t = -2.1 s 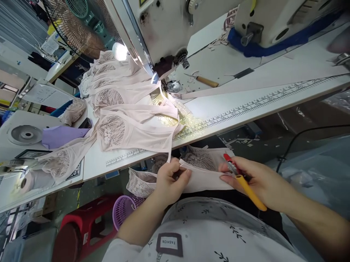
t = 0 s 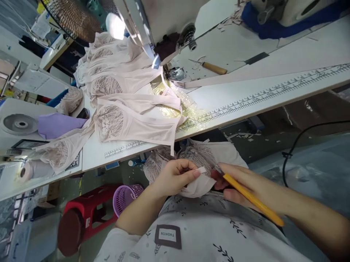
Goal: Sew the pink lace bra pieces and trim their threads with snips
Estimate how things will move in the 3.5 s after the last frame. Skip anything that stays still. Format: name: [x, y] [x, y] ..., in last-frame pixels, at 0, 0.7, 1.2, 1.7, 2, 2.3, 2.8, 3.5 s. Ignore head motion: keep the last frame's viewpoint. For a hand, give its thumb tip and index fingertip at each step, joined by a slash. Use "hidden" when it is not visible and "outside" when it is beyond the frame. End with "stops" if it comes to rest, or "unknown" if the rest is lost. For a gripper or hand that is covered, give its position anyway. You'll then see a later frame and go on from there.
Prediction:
scissors with yellow and red handles: [233, 178] [244, 187] [246, 186] [248, 186] [245, 181] [237, 178] [233, 190] [237, 186]
pink lace bra piece: [194, 182] [190, 182] [193, 182] [192, 182] [192, 181] [194, 177] [193, 174] [195, 174]
left hand: [204, 172]/[194, 177] [203, 167]/[194, 173] [204, 168]/[196, 177] [203, 168]/[194, 177] [204, 169]/[199, 176] [202, 167]/[197, 172] [198, 168]/[191, 170] [200, 167]/[193, 170]

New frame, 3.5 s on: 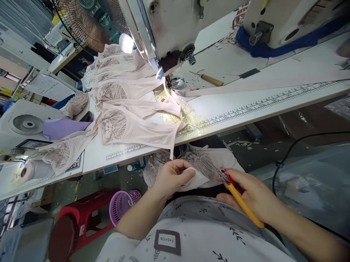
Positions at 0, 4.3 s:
pink lace bra piece: [136, 127] [207, 185]
left hand: [199, 170]/[192, 174] [195, 176]/[186, 187]

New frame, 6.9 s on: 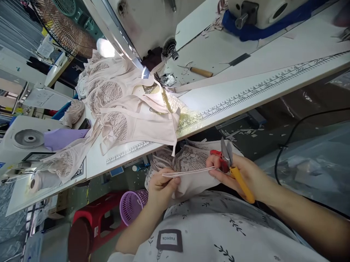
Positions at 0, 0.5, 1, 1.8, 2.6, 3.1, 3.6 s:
scissors with yellow and red handles: [232, 170] [217, 185] [220, 170] [211, 173] [246, 181] [255, 184] [259, 182]
pink lace bra piece: [192, 180] [194, 187] [186, 189] [183, 181] [199, 179] stops
left hand: [179, 178]/[181, 182] [191, 198]/[193, 186] [187, 178]/[182, 182] [182, 170]/[179, 173] [203, 170]/[200, 177] [202, 169]/[199, 175] [207, 170]/[202, 174]
right hand: [210, 171]/[217, 170] [205, 180]/[207, 181] [199, 178]/[203, 175] [189, 187]/[192, 172] [238, 194]/[242, 190] [239, 202]/[268, 191] [250, 201]/[268, 193]

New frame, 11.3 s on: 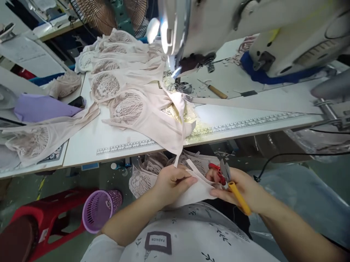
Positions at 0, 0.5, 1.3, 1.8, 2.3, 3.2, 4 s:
scissors with yellow and red handles: [230, 185] [222, 183] [245, 191] [240, 198] [251, 194] [238, 192] [247, 212]
pink lace bra piece: [192, 189] [225, 196] [211, 191] [201, 188] [207, 190] [219, 195] [201, 195]
left hand: [197, 179]/[194, 187] [216, 191]/[217, 183] [213, 179]/[202, 179] [199, 176]/[193, 182] [200, 178]/[193, 183] [219, 189]/[217, 193] [208, 184]/[202, 188]
right hand: [212, 192]/[215, 184] [214, 192]/[221, 181] [230, 197]/[224, 187] [221, 198]/[224, 194] [228, 188]/[234, 193] [220, 190]/[224, 189] [236, 225]/[248, 220]

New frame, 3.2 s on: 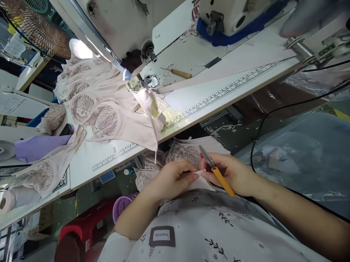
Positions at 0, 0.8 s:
scissors with yellow and red handles: [217, 172] [233, 188]
pink lace bra piece: [200, 180] [184, 184]
left hand: [197, 175]/[198, 179] [188, 173]/[185, 178]
right hand: [198, 176]/[206, 173] [222, 204]/[238, 195]

